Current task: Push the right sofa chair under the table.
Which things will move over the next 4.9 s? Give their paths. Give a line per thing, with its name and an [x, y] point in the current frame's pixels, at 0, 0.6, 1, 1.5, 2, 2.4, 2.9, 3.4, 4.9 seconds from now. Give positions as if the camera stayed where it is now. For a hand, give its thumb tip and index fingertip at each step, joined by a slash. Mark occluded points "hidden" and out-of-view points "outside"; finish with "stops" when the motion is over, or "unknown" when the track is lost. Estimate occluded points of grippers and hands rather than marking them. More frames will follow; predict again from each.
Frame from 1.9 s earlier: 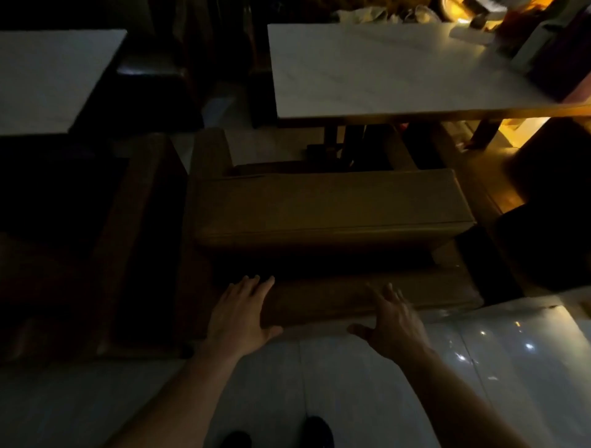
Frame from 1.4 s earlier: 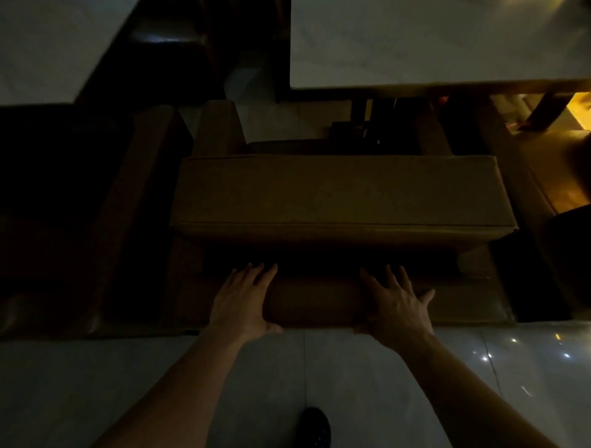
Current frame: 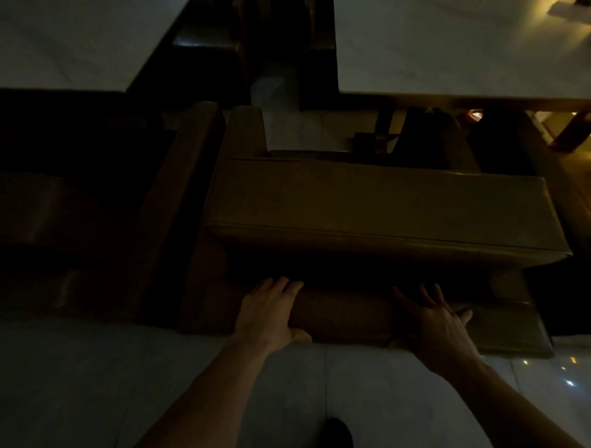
brown leather sofa chair: [374, 226] [370, 217] [372, 221] [367, 220] [349, 219] stops
brown leather sofa chair: [568, 199] [568, 199] [568, 199] [568, 199] [568, 199] [568, 199] [568, 199] [568, 199] outside
left hand: [314, 335]/[302, 276] [312, 318]/[299, 262] [309, 324]/[298, 268] [311, 322]/[300, 264] [328, 348]/[308, 266] [434, 428]/[399, 294] outside outside outside
right hand: [387, 340]/[395, 280] [381, 322]/[390, 265] [380, 333]/[389, 273] [374, 332]/[395, 275] [389, 354]/[409, 285] [509, 432]/[538, 326] outside outside outside

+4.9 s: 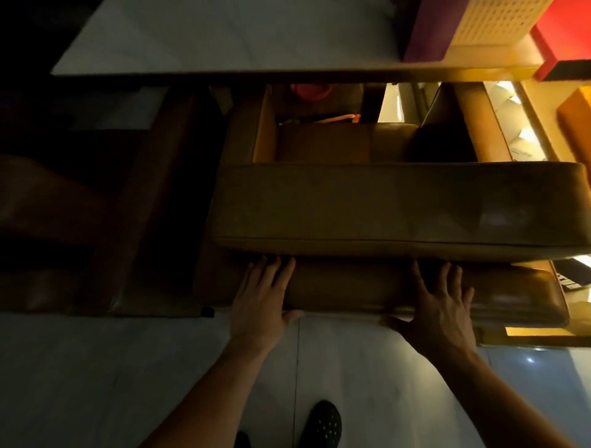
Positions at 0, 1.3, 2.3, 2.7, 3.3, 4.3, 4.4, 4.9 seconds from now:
brown leather sofa chair: [392, 217] [322, 251] [322, 222] [319, 236] [315, 237] [319, 231] stops
left hand: [306, 310]/[290, 257] [235, 351]/[224, 300] [240, 312]/[229, 265] [235, 327]/[224, 279] [232, 325]/[224, 275] [235, 322]/[229, 275] stops
right hand: [378, 317]/[417, 257] [310, 358]/[352, 302] [309, 318]/[351, 271] [307, 331]/[349, 289] [303, 326]/[348, 293] [307, 327]/[346, 276] [307, 329]/[347, 278] [307, 332]/[348, 280]

